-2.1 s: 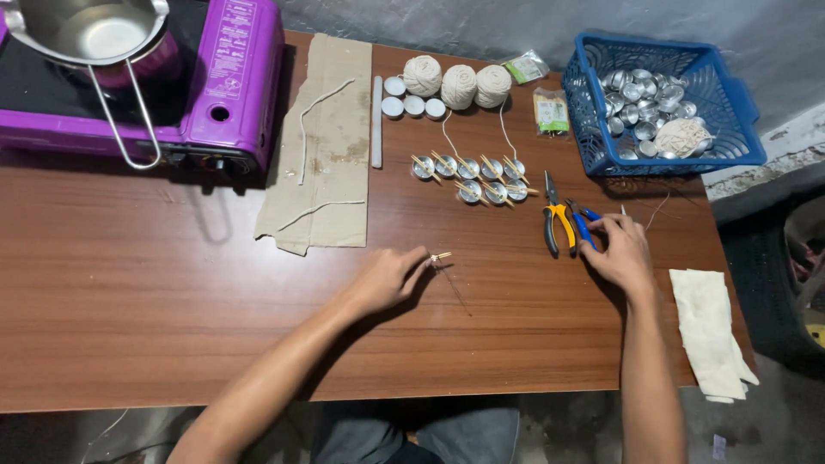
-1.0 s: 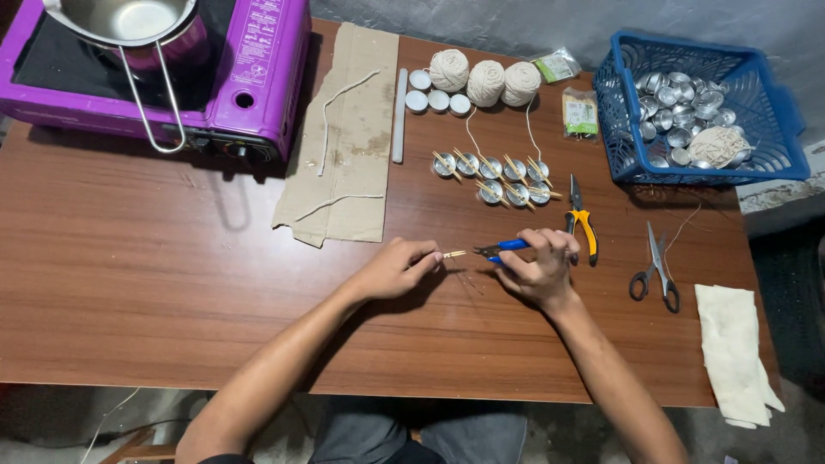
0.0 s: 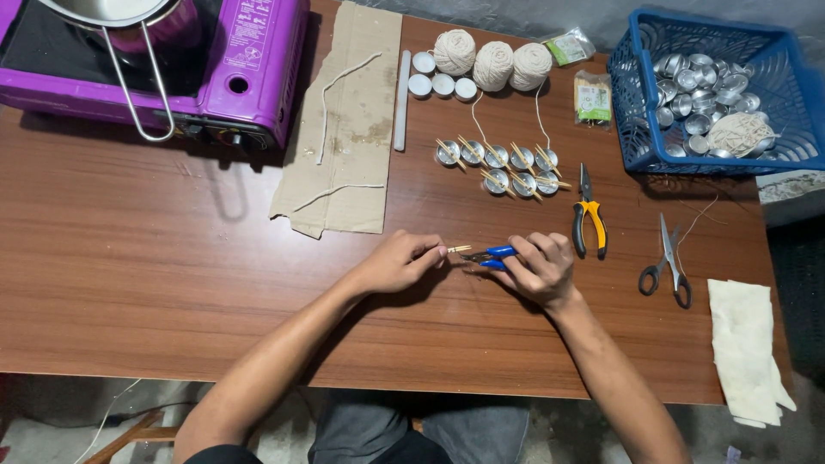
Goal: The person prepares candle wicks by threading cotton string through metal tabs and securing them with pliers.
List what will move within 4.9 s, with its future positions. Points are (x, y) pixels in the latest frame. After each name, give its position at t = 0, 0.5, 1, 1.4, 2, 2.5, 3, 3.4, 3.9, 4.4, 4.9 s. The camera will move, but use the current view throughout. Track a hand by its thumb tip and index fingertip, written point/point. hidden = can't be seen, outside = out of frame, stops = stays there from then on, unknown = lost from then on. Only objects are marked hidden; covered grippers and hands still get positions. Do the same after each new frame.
blue-handled wire cutters: (491, 256) (491, 257) (490, 258) (489, 258) (484, 259) (482, 262) (538, 235) (520, 243) (527, 241) stops
thin dark wire piece: hidden hidden hidden hidden hidden (436, 237) (619, 206) stops
right hand: (487, 260)/(508, 256) (487, 260)/(507, 257) (488, 263)/(505, 258) (488, 262)/(505, 260) (481, 269)/(504, 268) (477, 273)/(499, 272) (528, 243)/(549, 249) (508, 248)/(525, 242) (467, 235)/(471, 231) (637, 216)/(645, 220) (496, 251)/(495, 239)

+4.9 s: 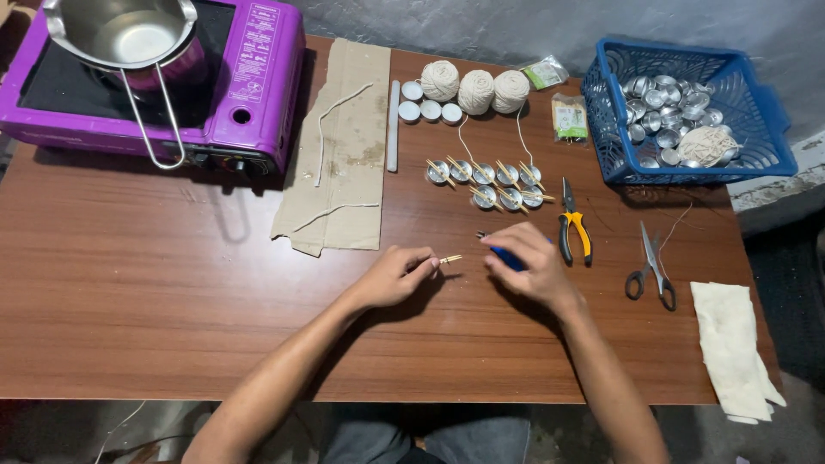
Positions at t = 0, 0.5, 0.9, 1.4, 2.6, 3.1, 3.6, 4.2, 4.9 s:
yellow and black needle-nose pliers: (571, 219) (571, 219) (571, 219) (571, 219) (571, 219) (571, 219) (571, 219) (576, 220) (488, 328)
left hand: (438, 261)/(429, 278) (439, 264)/(433, 280) (440, 266)/(437, 276) (441, 272)/(437, 276) (440, 272)/(439, 276) (439, 273)/(440, 272) (437, 267)/(436, 270) (436, 255)/(439, 264) (441, 271)/(436, 292)
right hand: (485, 256)/(483, 245) (450, 270)/(449, 261) (448, 271)/(446, 261) (446, 270)/(445, 266) (453, 266)/(447, 261) (454, 258)/(445, 256) (501, 258)/(514, 217) (571, 233)/(588, 232) (505, 344)/(478, 346)

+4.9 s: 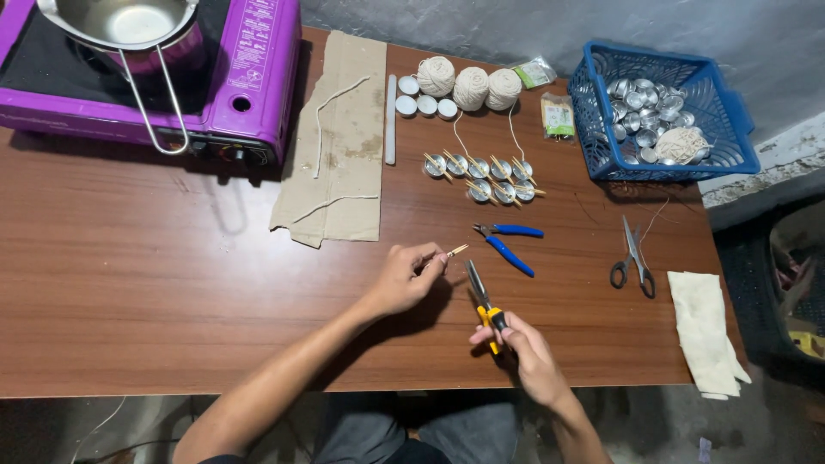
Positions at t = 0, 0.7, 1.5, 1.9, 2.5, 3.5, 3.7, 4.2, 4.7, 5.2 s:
yellow and black needle-nose pliers: (489, 313) (477, 307) (477, 309) (478, 312) (477, 317) (476, 313) (476, 312) (492, 308) (543, 259) (507, 256)
right hand: (507, 327)/(480, 330) (492, 317)/(474, 327) (493, 319)/(473, 331) (492, 320)/(476, 330) (476, 341)/(460, 334) (477, 346)/(456, 326) (477, 347)/(457, 329) (501, 346)/(472, 307) (527, 277)/(524, 253) (517, 264)/(505, 235)

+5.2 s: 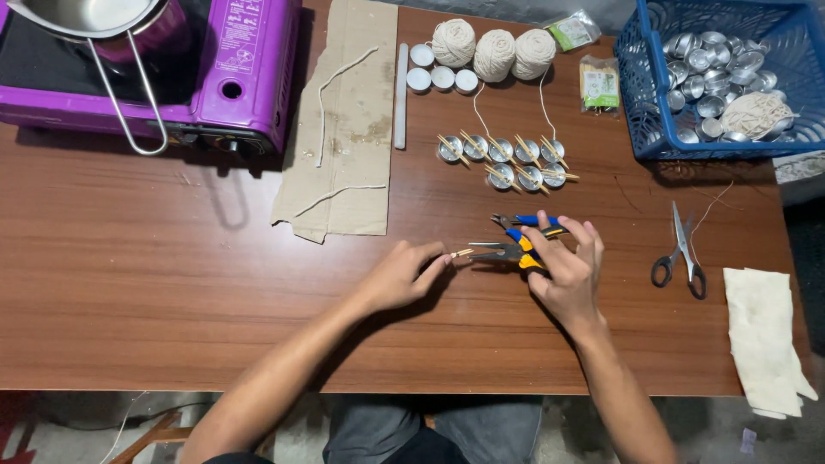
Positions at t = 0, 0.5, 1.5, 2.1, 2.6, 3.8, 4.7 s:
wire-bound pair of wooden toothpicks: (458, 254) (461, 260) (461, 264) (461, 266) (461, 268) stops
yellow and black needle-nose pliers: (526, 254) (516, 257) (516, 260) (515, 261) (514, 264) (516, 269) (519, 262)
left hand: (449, 258)/(440, 272) (453, 261)/(443, 275) (454, 265)/(445, 277) (451, 267)/(443, 280) (450, 268)/(442, 282) (455, 272)/(451, 287) (453, 273)/(450, 292)
right hand: (539, 259)/(526, 229) (526, 260)/(513, 239) (527, 261)/(514, 241) (527, 262)/(511, 243) (521, 260)/(513, 245) (517, 268)/(519, 253) (528, 255)/(532, 262)

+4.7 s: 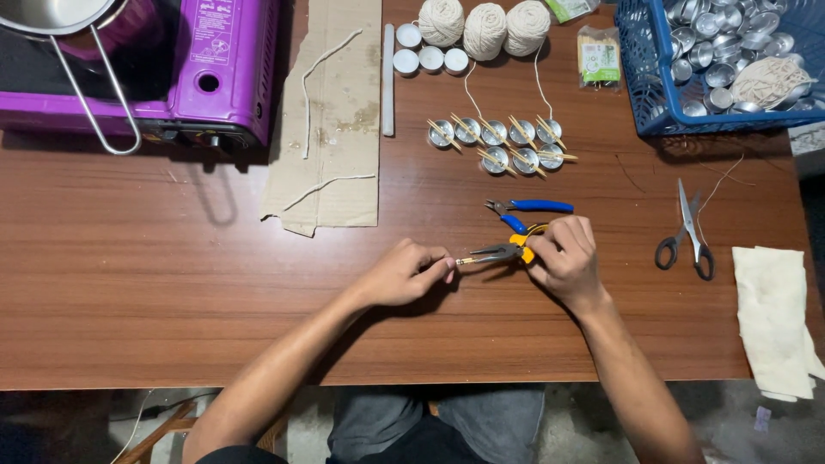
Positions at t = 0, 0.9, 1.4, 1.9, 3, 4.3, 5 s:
wire-bound pair of wooden toothpicks: (463, 262) (469, 252) (471, 250) (459, 236) (453, 226) (460, 263) (465, 277)
yellow and black needle-nose pliers: (521, 249) (521, 239) (522, 236) (532, 234) (541, 230) (497, 300) (501, 301)
left hand: (451, 264)/(448, 283) (456, 259)/(448, 269) (456, 262)/(467, 258) (449, 239)/(448, 254) (445, 230)/(448, 253) (452, 276)/(448, 284) (451, 284)/(454, 285)
right hand: (530, 241)/(534, 249) (472, 258)/(494, 250) (477, 250)/(497, 249) (513, 234)/(518, 224) (538, 232)/(538, 215) (491, 316)/(476, 297) (497, 320)/(486, 291)

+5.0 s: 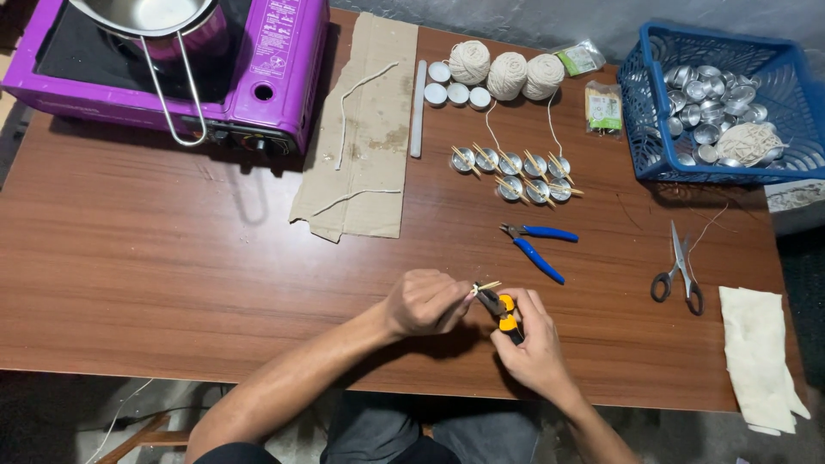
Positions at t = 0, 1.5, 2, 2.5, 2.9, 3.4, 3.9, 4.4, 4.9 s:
right hand: (503, 334)/(494, 306) (504, 334)/(496, 304) (504, 334)/(495, 303) (504, 331)/(496, 302) (501, 328)/(494, 307) (499, 329)/(503, 330) (497, 332)/(481, 320) (498, 332)/(482, 322) (499, 333)/(477, 311)

